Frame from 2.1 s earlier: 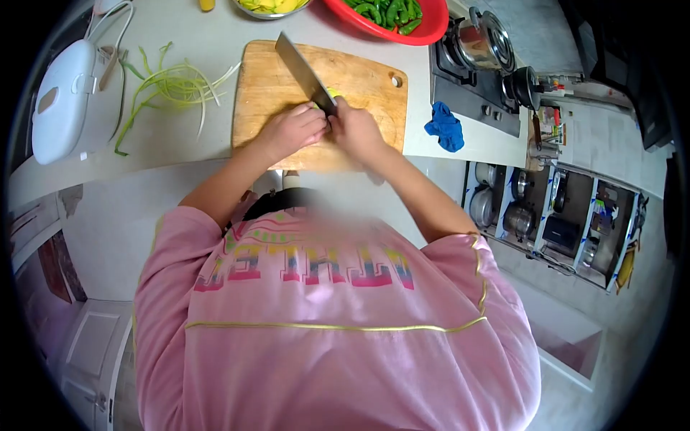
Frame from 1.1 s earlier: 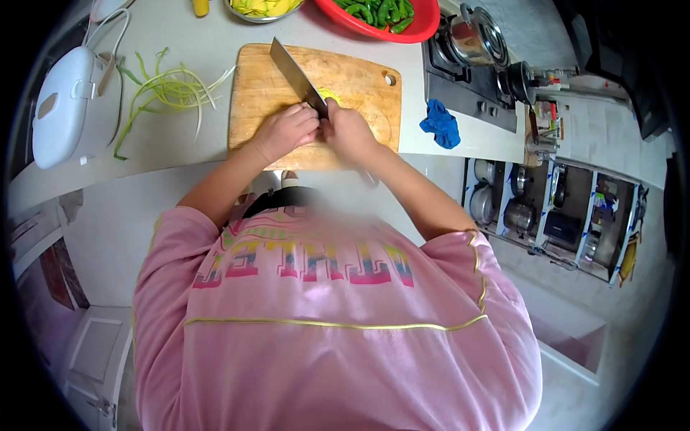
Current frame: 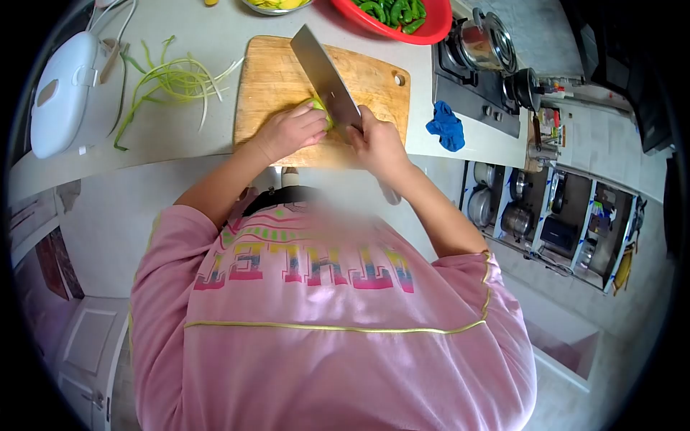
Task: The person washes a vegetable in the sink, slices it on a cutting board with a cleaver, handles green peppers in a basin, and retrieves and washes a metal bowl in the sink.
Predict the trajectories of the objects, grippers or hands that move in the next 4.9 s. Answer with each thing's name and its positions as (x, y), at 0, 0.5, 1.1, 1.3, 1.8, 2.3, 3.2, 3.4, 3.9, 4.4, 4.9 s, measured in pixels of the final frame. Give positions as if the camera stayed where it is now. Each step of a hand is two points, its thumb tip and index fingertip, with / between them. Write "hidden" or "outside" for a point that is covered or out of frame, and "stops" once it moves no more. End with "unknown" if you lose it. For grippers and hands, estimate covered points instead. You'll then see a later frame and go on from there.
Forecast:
steel cleaver: (334, 91) (308, 82) (327, 95) (308, 81) (334, 97) (310, 87) (318, 88) (327, 90) (312, 90) (346, 93) (331, 104)
right hand: (352, 131)/(358, 121) (328, 124)/(333, 111) (350, 135)/(354, 124) (327, 125)/(334, 113) (353, 132)/(360, 119) (330, 125)/(335, 114) (335, 123)/(342, 114) (347, 131)/(354, 119) (329, 130)/(336, 122) (362, 121)/(366, 112) (352, 141)/(356, 130)

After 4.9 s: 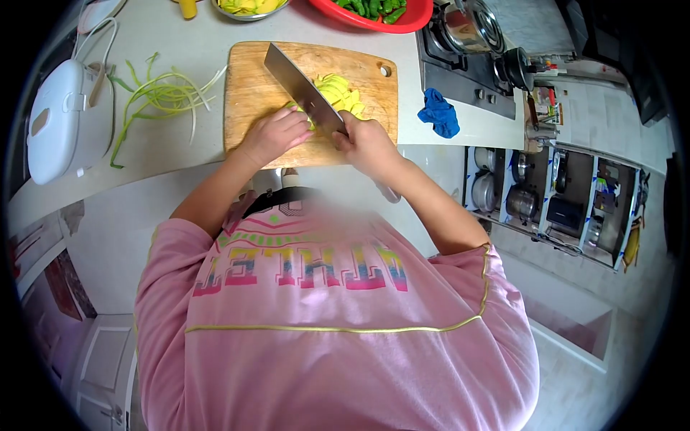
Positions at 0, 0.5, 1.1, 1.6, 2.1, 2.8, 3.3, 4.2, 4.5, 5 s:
steel cleaver: (315, 101) (290, 88) (310, 104) (301, 95) (303, 102) (315, 103) (285, 91) (303, 105) (296, 93) (289, 98)
left hand: (307, 133)/(306, 125) (302, 135)/(304, 125) (302, 138)/(304, 127) (302, 137)/(303, 127) (303, 137)/(305, 129) (302, 137)/(301, 130) (298, 139)/(299, 130) (295, 137)/(299, 126) stops
right hand: (339, 137)/(342, 125) (316, 130)/(321, 119) (332, 139)/(339, 132) (322, 135)/(328, 126) (332, 141)/(337, 131) (337, 139)/(343, 131) (310, 133)/(317, 122) (328, 143)/(333, 133) (317, 128)/(325, 121) (316, 137)/(320, 126)

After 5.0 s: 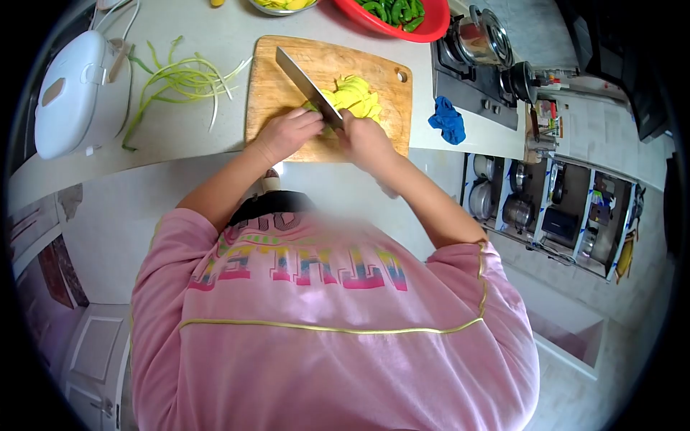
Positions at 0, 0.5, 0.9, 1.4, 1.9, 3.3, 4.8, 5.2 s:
steel cleaver: (316, 95) (333, 104) (306, 90) (326, 103) (311, 93) (307, 96) (318, 106) (296, 92)
right hand: (339, 134)/(343, 124) (354, 140)/(361, 133) (331, 132)/(337, 124) (348, 138)/(356, 133) (333, 128)/(338, 120) (334, 135)/(338, 126) (343, 139)/(352, 136) (320, 131)/(328, 125)

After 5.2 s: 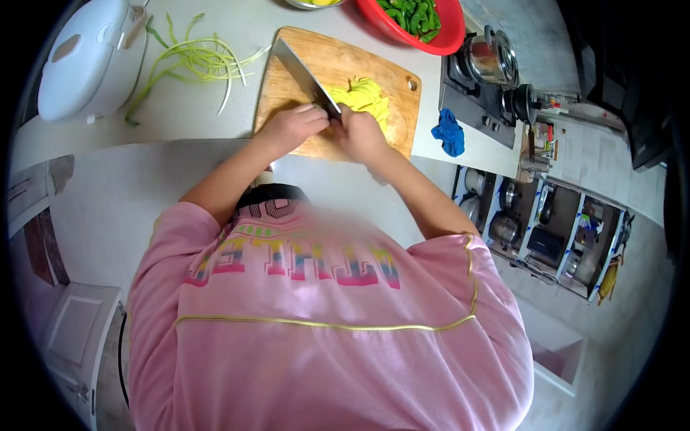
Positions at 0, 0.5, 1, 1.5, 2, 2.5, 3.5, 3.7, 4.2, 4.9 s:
steel cleaver: (313, 86) (333, 103) (326, 86) (335, 102) (326, 90) (338, 102) (339, 84) (351, 93) (337, 101) (314, 91)
left hand: (315, 129)/(325, 124) (317, 127)/(324, 124) (316, 126)/(323, 122) (313, 126)/(323, 122) (315, 127)/(324, 122) (316, 124)/(326, 122) (315, 120)/(323, 116) (312, 111)/(315, 105) (312, 117)/(316, 111) (306, 117)/(315, 113)
right hand: (332, 128)/(340, 123) (355, 140)/(362, 137) (342, 128)/(350, 123) (352, 140)/(362, 138) (342, 130)/(349, 125) (353, 136)/(365, 136) (351, 125)/(358, 121) (361, 130)/(367, 127) (356, 138)/(362, 137) (336, 128)/(341, 125)

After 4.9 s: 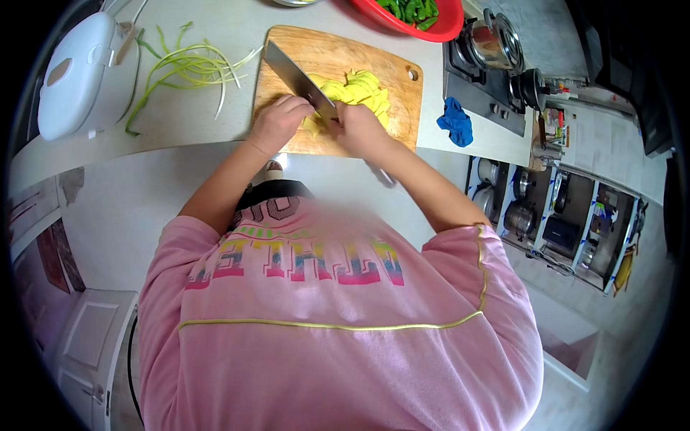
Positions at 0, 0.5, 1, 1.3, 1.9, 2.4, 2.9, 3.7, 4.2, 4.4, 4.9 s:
steel cleaver: (307, 88) (368, 78) (417, 99) (383, 96) (383, 126) (387, 147) (406, 153) (401, 126) (418, 96) (371, 23) (369, 12)
pile of zucchini slices: (355, 97) (355, 97) (355, 97) (355, 97) (355, 97) (355, 97) (355, 97) (399, 105) (423, 65) outside outside
left hand: (302, 115)/(310, 110) (306, 110)/(301, 97) (326, 105)/(325, 82) (313, 139)/(319, 115) (311, 74)/(305, 59) (347, 78)/(345, 67) (357, 114)/(366, 72) (401, 120)/(410, 85) (423, 73)/(429, 52) outside outside
right hand: (332, 124)/(338, 121) (373, 116)/(371, 110) (399, 133)/(402, 121) (398, 135)/(400, 118) (404, 155)/(409, 154) (416, 175)/(418, 170) (399, 178)/(397, 176) (388, 160)/(385, 155) (408, 126)/(404, 123) (364, 47)/(359, 46) (371, 41)/(367, 40)

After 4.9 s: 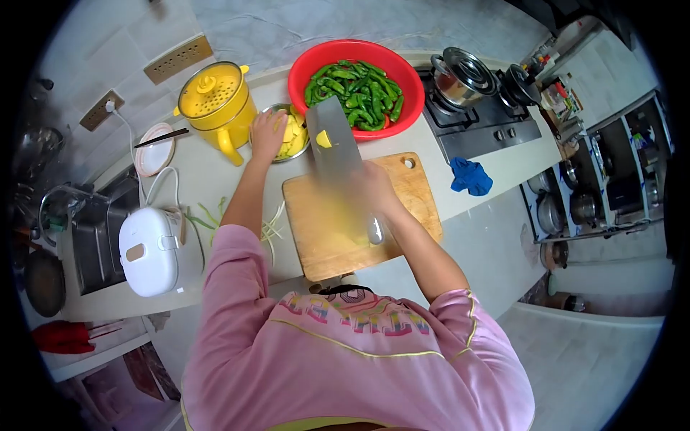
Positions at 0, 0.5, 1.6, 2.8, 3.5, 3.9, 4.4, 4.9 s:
steel cleaver: (336, 149) (317, 138) (400, 225) (308, 147) (331, 149) (345, 152) (342, 155) (363, 154)
pile of zucchini slices: (289, 135) (284, 138) (362, 208) (289, 122) (285, 131) (292, 135) stops
left hand: (284, 119)/(282, 111) (287, 121)/(281, 118) (394, 231)/(391, 194) (307, 127)/(300, 107) (298, 119)/(291, 110) (289, 113)/(278, 111) (297, 121)/(291, 113) (292, 140)/(289, 135)
right hand: (350, 173)/(348, 172) (329, 156)/(327, 155) (400, 252)/(399, 252) (312, 170)/(312, 167) (344, 182)/(341, 178) (357, 190)/(353, 184) (352, 185)/(349, 181) (373, 185)/(372, 179)

